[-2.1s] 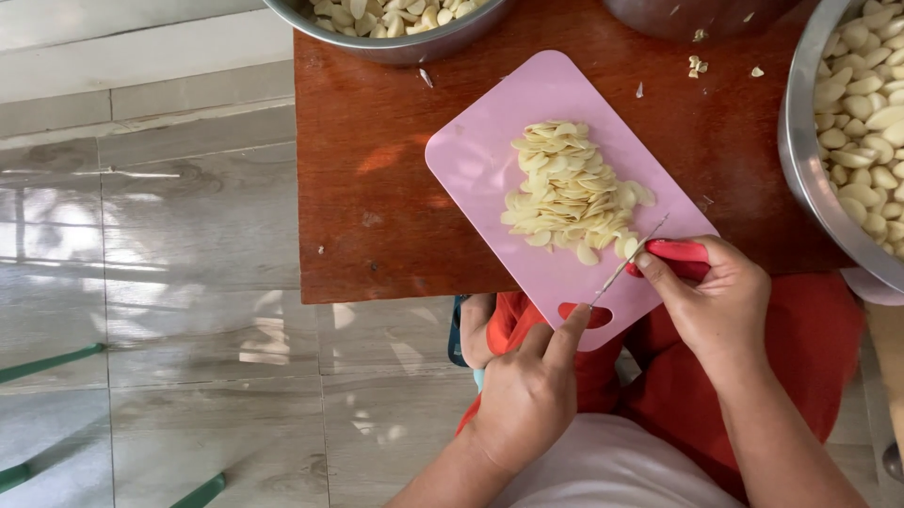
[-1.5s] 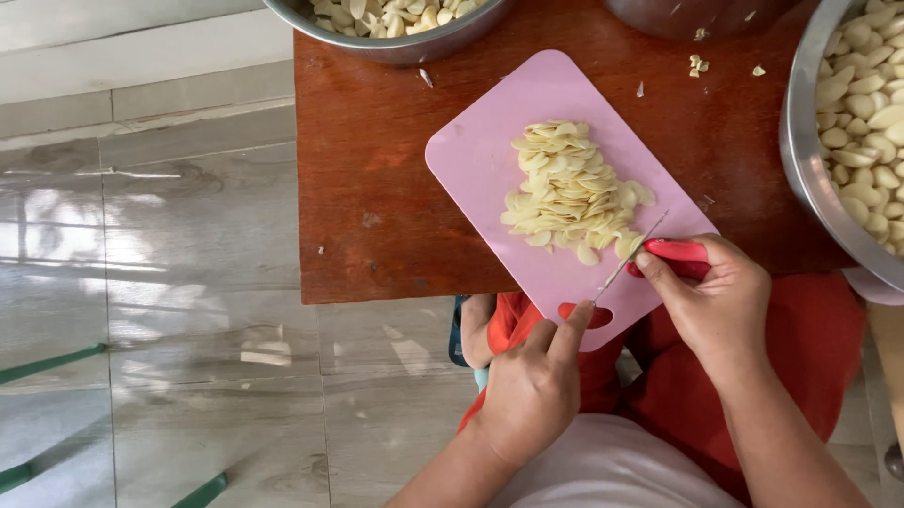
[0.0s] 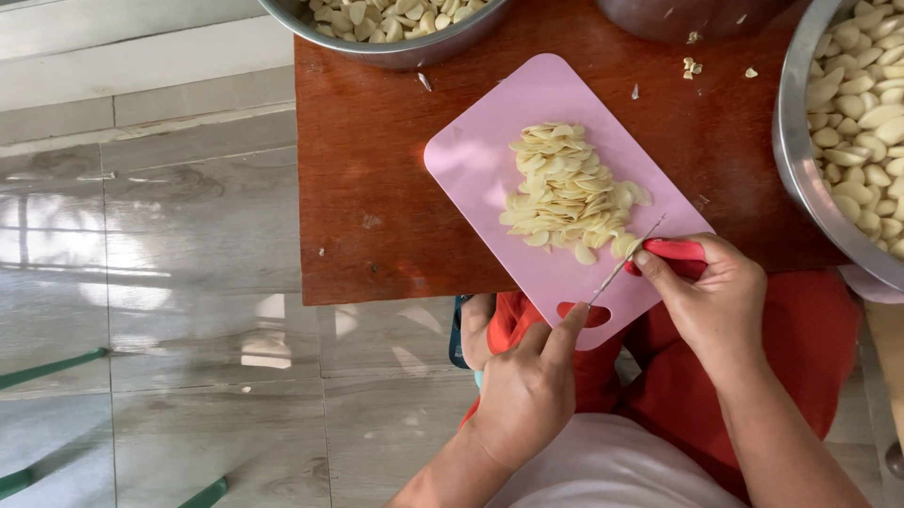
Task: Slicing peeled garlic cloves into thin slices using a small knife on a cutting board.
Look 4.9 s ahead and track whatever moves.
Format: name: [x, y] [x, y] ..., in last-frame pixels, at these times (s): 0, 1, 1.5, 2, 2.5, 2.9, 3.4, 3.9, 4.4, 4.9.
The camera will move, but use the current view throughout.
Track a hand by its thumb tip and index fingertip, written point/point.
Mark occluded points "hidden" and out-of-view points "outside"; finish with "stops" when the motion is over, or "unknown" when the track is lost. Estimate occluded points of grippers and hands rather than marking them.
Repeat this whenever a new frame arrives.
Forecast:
left hand: [552, 351]/[578, 307] [542, 361]/[577, 309] [548, 350]/[580, 304] [547, 348]/[577, 306] [546, 351]/[575, 309] [543, 347]/[575, 307] [551, 341]/[582, 298] [549, 342]/[581, 301] [535, 341]/[576, 309] [546, 349]/[577, 306]

